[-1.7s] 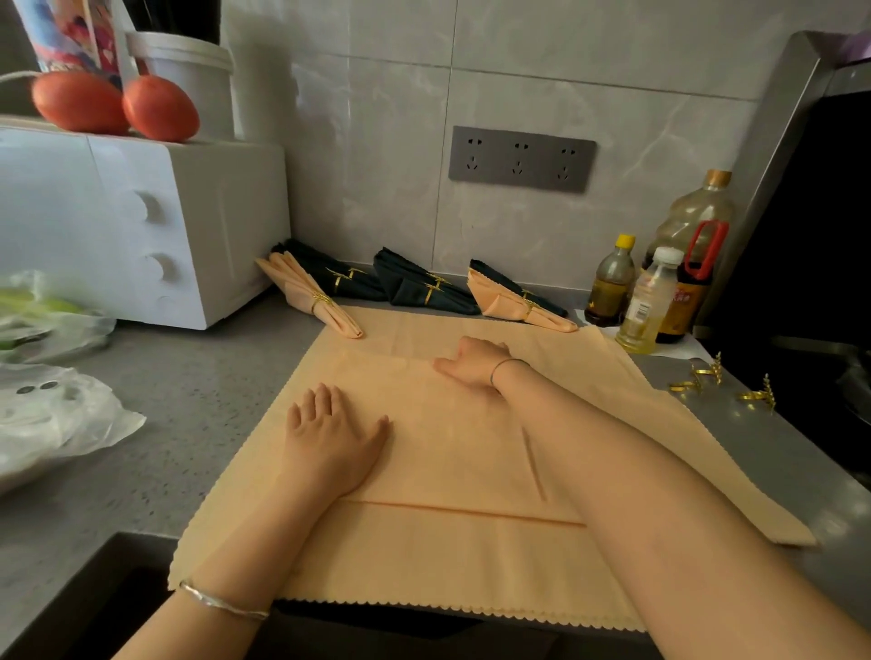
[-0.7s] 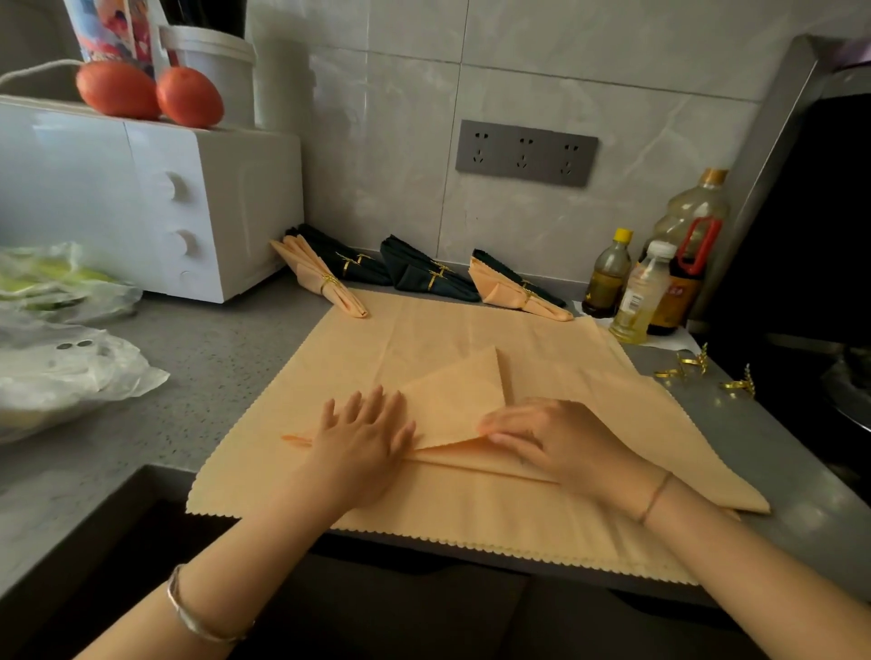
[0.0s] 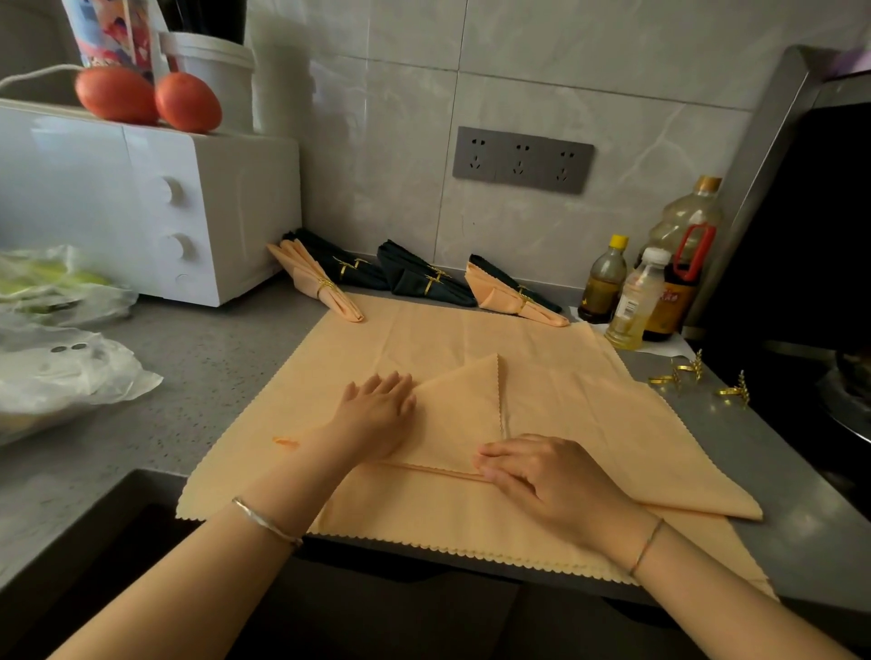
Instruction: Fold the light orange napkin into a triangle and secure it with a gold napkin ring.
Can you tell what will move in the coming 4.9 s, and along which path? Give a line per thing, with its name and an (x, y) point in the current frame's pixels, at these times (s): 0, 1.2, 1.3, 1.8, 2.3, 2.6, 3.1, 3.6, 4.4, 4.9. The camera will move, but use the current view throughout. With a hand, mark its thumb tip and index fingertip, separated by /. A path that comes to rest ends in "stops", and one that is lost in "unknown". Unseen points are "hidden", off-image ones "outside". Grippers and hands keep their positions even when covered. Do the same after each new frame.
light orange napkin: (483, 419) (494, 432) (494, 431) (510, 435) (513, 431) (514, 428) (510, 431) (513, 431) stops
left hand: (414, 395)/(413, 373) (418, 398)/(419, 370) (425, 397)/(424, 368) (486, 402)/(471, 371) (490, 405)/(484, 376) (496, 404)/(496, 378) (502, 410)/(498, 380) (515, 415)/(515, 386) (514, 417)/(512, 387) (505, 413)/(508, 384)
right hand: (484, 466)/(470, 467) (487, 358)/(485, 346) (507, 355)/(509, 341) (539, 377)/(565, 370) (640, 370)/(639, 377) (566, 412)/(555, 414) (524, 475)/(514, 483) (548, 395)/(531, 373) (614, 457)/(604, 416) (667, 492)/(650, 444)

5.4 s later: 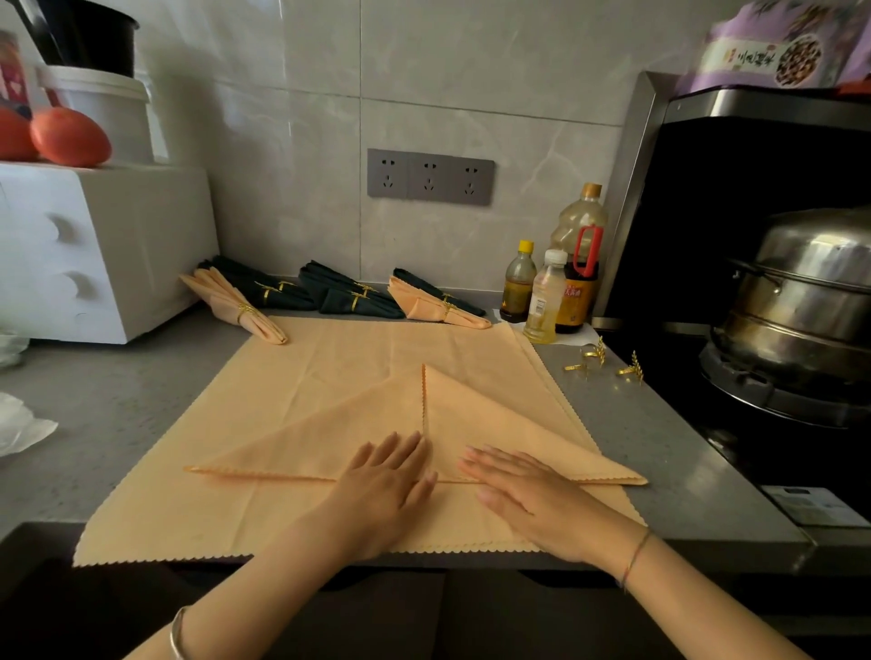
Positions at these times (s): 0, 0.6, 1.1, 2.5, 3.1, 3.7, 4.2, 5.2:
light orange napkin: (425, 429) (423, 428) (421, 430) (402, 423) (406, 421) (406, 427) (399, 420) (429, 457)
left hand: (436, 477)/(434, 425) (441, 497)/(451, 460) (436, 517)/(449, 469) (444, 512)/(455, 445) (455, 524)/(456, 449) (445, 514)/(450, 447) (410, 482)/(420, 436) (339, 479)/(374, 457)
right hand: (475, 489)/(452, 453) (477, 485)/(449, 453) (598, 458)/(572, 455) (444, 358)/(443, 350) (470, 483)/(443, 449) (483, 438)/(471, 406) (424, 491)/(409, 449) (496, 492)/(484, 479)

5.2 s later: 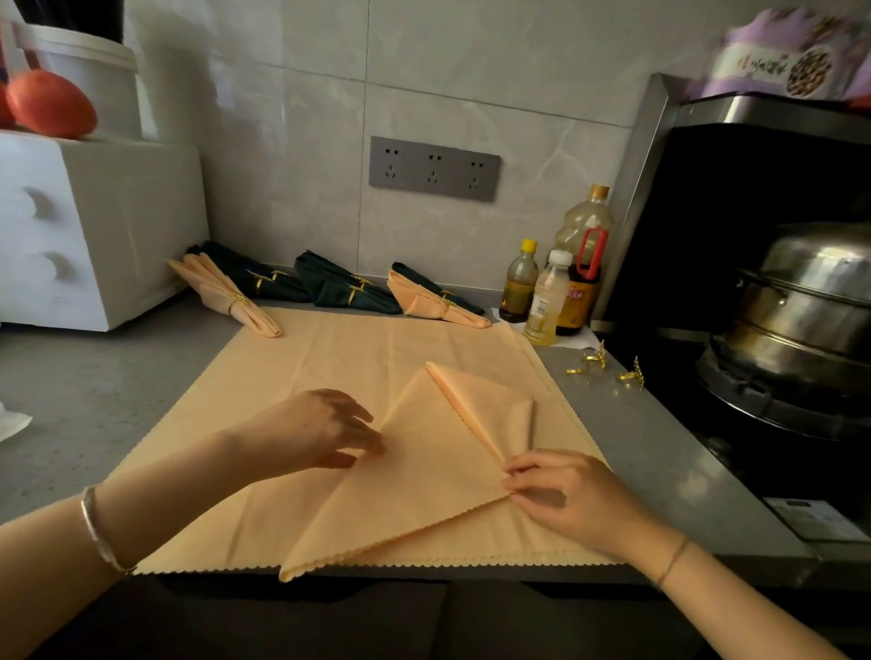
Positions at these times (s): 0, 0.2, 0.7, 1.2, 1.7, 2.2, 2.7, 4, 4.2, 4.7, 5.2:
light orange napkin: (435, 460) (437, 453) (453, 413) (459, 425) (461, 440) (467, 433) (454, 431) (466, 424) (463, 420) (454, 419) (452, 425)
left hand: (339, 479)/(377, 457) (363, 447)/(392, 441) (394, 419)/(384, 421) (393, 406)/(387, 417) (422, 378)/(422, 367) (454, 444)/(427, 402) (446, 438)/(428, 399) (445, 438)/(454, 406) (466, 438)/(456, 408) (448, 436)/(454, 409) (425, 388)/(424, 373)
right hand: (506, 499)/(492, 484) (501, 497)/(490, 484) (495, 462)/(497, 441) (503, 388)/(499, 377) (503, 413)/(513, 397) (507, 393)/(511, 381) (456, 424)/(440, 399) (525, 452)/(510, 441) (513, 423)/(512, 421) (497, 423)/(509, 425) (491, 427)/(503, 427)

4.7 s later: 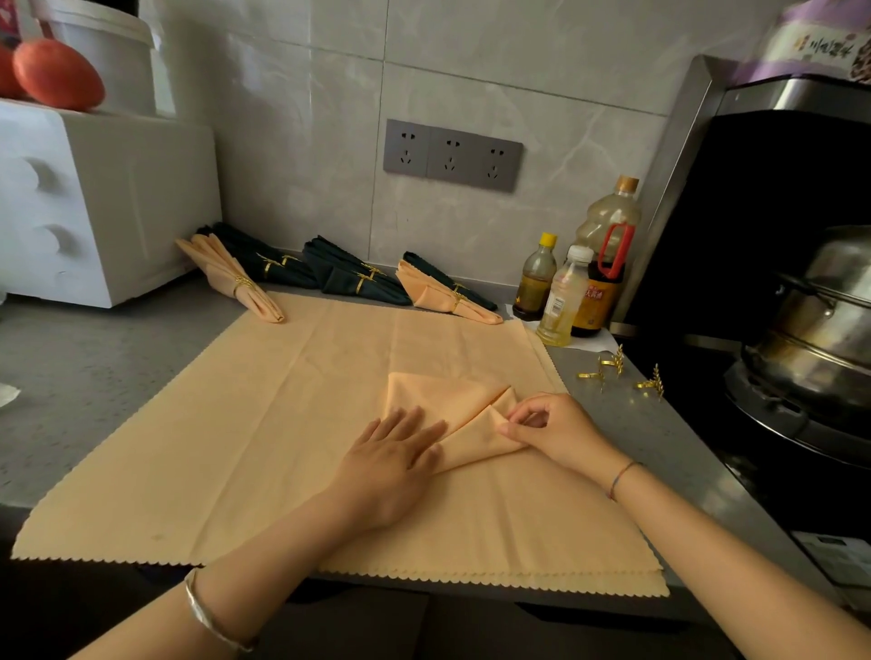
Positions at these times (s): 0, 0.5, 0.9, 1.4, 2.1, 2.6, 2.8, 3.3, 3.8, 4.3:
light orange napkin: (449, 422) (449, 428) (456, 444) (491, 468) (500, 466) (501, 468) (501, 464) (493, 459) (491, 451) (501, 442)
left hand: (440, 441)/(450, 411) (422, 387)/(424, 371) (420, 386)/(397, 378) (471, 409)/(450, 352) (483, 431)/(489, 399) (484, 438)/(491, 400) (485, 442)/(492, 393) (458, 517)/(464, 457) (459, 494)/(464, 470) (476, 426)/(473, 388)
right hand: (496, 429)/(508, 432) (490, 432)/(503, 434) (492, 414)/(514, 397) (487, 404)/(504, 403) (534, 450)/(512, 429) (555, 514)/(528, 470) (549, 522)/(526, 473) (543, 521)/(562, 504) (546, 508)/(562, 499) (536, 474)/(542, 456)

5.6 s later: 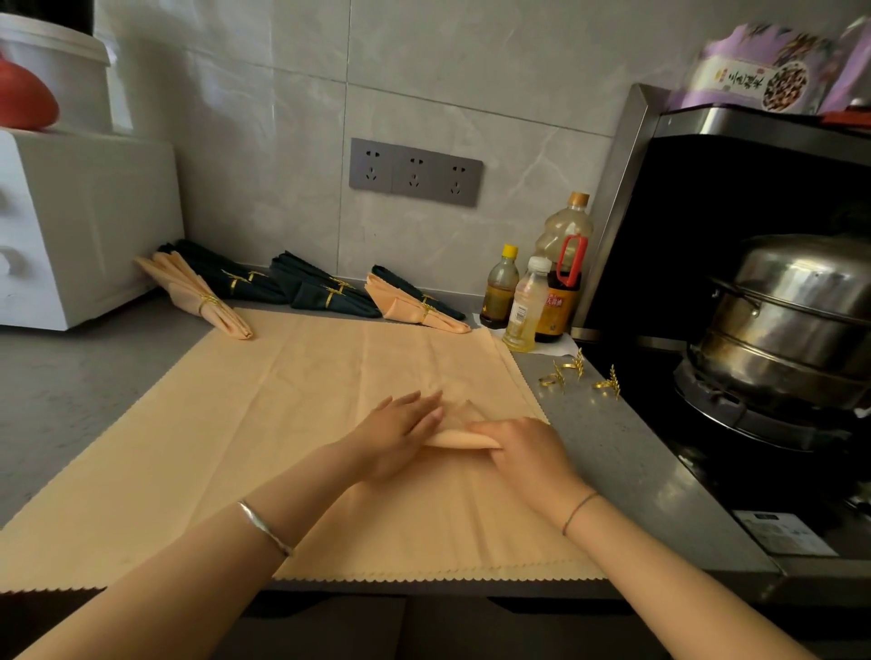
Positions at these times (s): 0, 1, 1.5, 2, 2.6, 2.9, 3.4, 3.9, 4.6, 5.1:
light orange napkin: (456, 426) (432, 457) (426, 457) (419, 442) (423, 445) (438, 449) (461, 404) (447, 382) (426, 377) (444, 385)
gold leaf napkin ring: (553, 380) (553, 380) (553, 380) (553, 380) (553, 380) (553, 380) (553, 380) (553, 381) (521, 386) (484, 383)
left hand: (440, 411)/(444, 387) (420, 496)/(432, 432) (420, 503)/(442, 453) (405, 426)/(351, 429) (411, 405)/(414, 380) (440, 470)/(446, 421) (462, 403)/(474, 380) (449, 380)/(456, 361) (428, 375)/(431, 360) (451, 384)/(451, 366)
right hand: (493, 436)/(456, 415) (448, 438)/(447, 440) (453, 502)/(441, 489) (448, 461)/(449, 456) (445, 449)/(471, 441) (445, 437)/(474, 439) (539, 389)/(554, 385) (541, 381)/(553, 371) (505, 396)/(513, 373) (473, 404)/(478, 377)

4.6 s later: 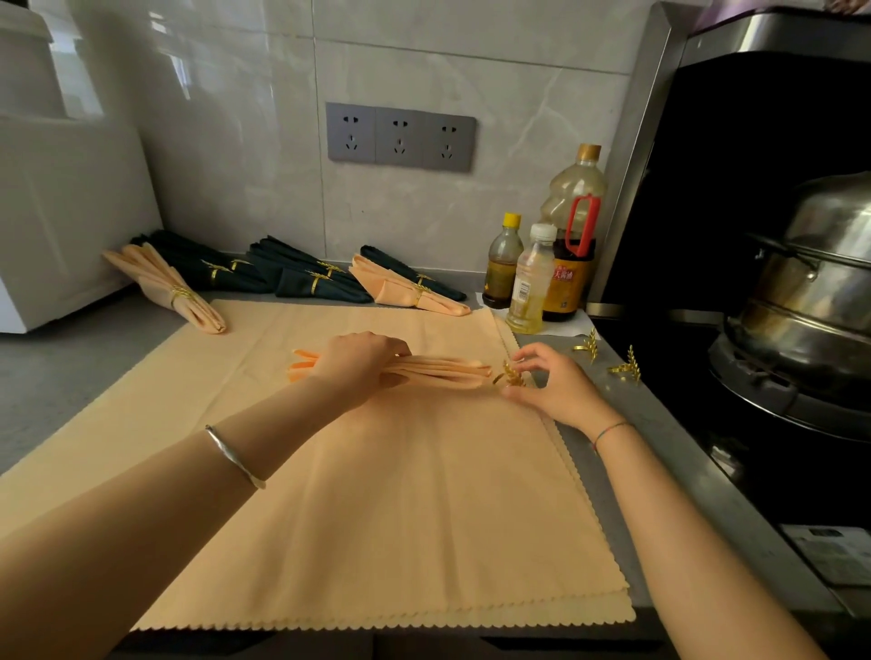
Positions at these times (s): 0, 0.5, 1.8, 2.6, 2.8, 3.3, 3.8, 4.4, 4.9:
light orange napkin: (406, 369) (423, 378) (412, 392) (403, 389) (394, 380) (306, 288) (287, 284) (279, 287) (286, 286)
gold leaf napkin ring: (512, 377) (459, 377) (432, 392) (424, 391) (430, 385) (340, 296) (312, 291) (309, 296) (305, 293)
folded orange napkin with gold ring: (166, 287) (166, 287) (166, 287) (166, 287) (166, 287) (166, 287) (187, 275) (155, 282) (151, 274)
left hand: (406, 367)/(412, 349) (432, 376)/(433, 355) (402, 410)/(414, 364) (394, 379)/(407, 365) (387, 351)/(385, 312) (194, 314)/(192, 300) (238, 304)/(225, 272) (208, 291)/(223, 278) (263, 332)/(232, 287)
right hand: (498, 387)/(508, 360) (455, 399)/(462, 367) (466, 410)/(467, 390) (420, 410)/(418, 372) (424, 406)/(426, 372) (331, 308)/(344, 290) (307, 297)/(315, 287) (302, 302)/(309, 287) (328, 326)/(337, 304)

